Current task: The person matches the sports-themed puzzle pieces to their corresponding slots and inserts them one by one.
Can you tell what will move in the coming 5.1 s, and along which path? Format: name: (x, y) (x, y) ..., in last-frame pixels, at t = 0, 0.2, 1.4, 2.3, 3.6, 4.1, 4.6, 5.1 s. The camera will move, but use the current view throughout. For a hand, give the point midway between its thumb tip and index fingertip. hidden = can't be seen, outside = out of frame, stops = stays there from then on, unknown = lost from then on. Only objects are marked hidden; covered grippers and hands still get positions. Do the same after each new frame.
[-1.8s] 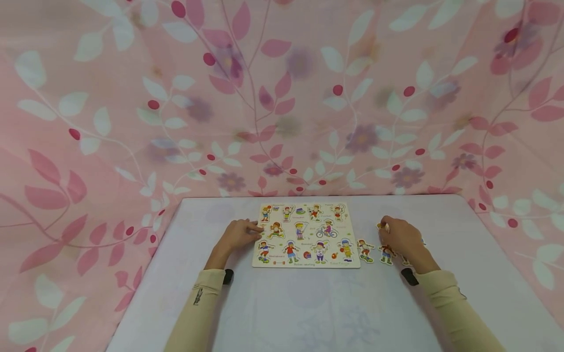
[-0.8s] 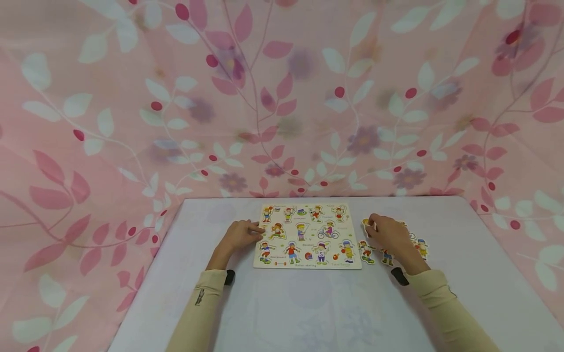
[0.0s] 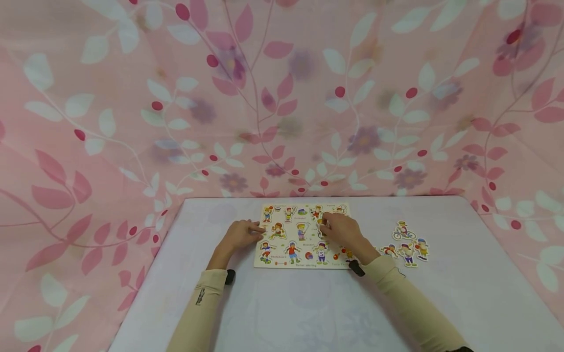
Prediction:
badminton player puzzle piece: (323, 226) (315, 226) (302, 230) stops
bicycle rider puzzle piece: (404, 231) (404, 231) (404, 231) (404, 231) (404, 230) (404, 231) (400, 230) (380, 228)
right hand: (320, 229) (312, 229) (300, 232) (333, 230) (397, 233) (405, 234) (401, 232) (381, 230)

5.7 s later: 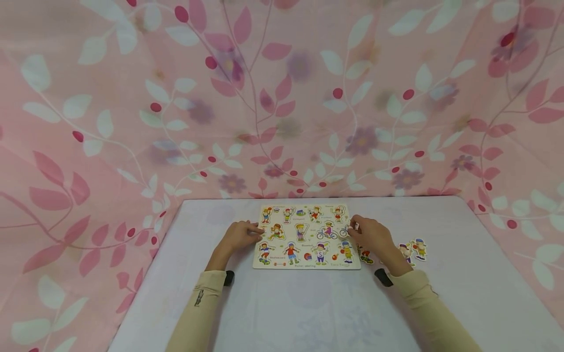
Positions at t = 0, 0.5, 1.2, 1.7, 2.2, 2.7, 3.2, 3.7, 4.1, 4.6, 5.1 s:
bicycle rider puzzle piece: (350, 230) (331, 231) stops
skateboarder puzzle piece: (365, 254) (365, 254) (365, 254) (365, 254) (365, 254) (365, 254) (365, 252) (367, 248) (351, 248) (323, 247) (293, 251)
right hand: (349, 232) (331, 233) (324, 232) (326, 233) (337, 234) (355, 244) (366, 253) (368, 249) (353, 248) (322, 249) (291, 250)

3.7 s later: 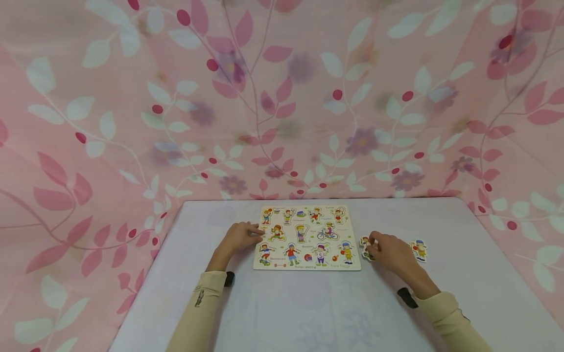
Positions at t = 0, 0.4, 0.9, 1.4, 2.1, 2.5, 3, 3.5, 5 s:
skateboarder puzzle piece: (367, 248) (351, 249) (323, 248) (294, 251) (265, 254) stops
right hand: (368, 250) (353, 249) (322, 250) (291, 251) (267, 254) (265, 253) (264, 254) (264, 253) (349, 249)

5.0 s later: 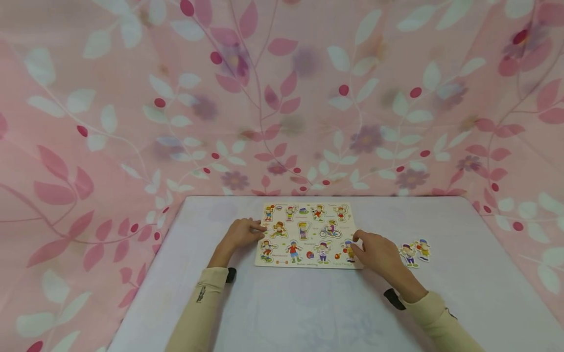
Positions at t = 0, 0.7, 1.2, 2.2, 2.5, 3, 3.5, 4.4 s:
roller skater puzzle piece: hidden hidden (390, 254) (361, 245) (339, 245) (312, 246) (295, 250) (294, 250)
right hand: (352, 247) (384, 257) (393, 257) (358, 248) (337, 248) (309, 249) (293, 252) (294, 254)

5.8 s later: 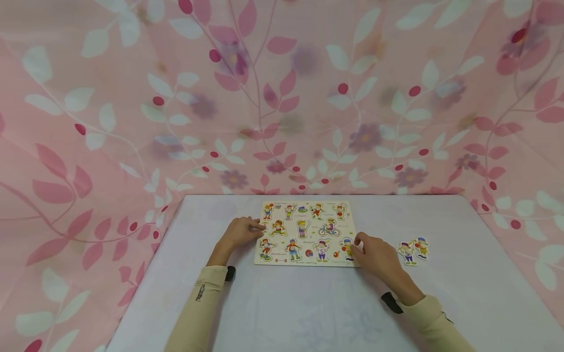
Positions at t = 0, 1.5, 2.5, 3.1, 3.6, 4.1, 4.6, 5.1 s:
baseball player puzzle piece: (406, 252) (406, 252) (368, 244) (338, 247) (322, 249) stops
right hand: (353, 250) (408, 255) (368, 248) (336, 253) (321, 252) (319, 252) (336, 251) (377, 248)

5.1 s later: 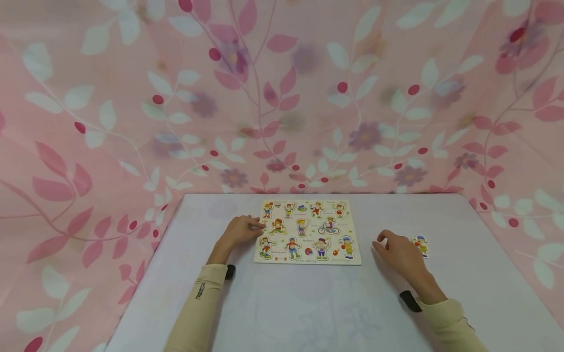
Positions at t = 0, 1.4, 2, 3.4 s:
basketball player puzzle piece: (421, 245) (420, 244) (396, 235) (348, 246)
right hand: (376, 246) (422, 249) (397, 239) (347, 248)

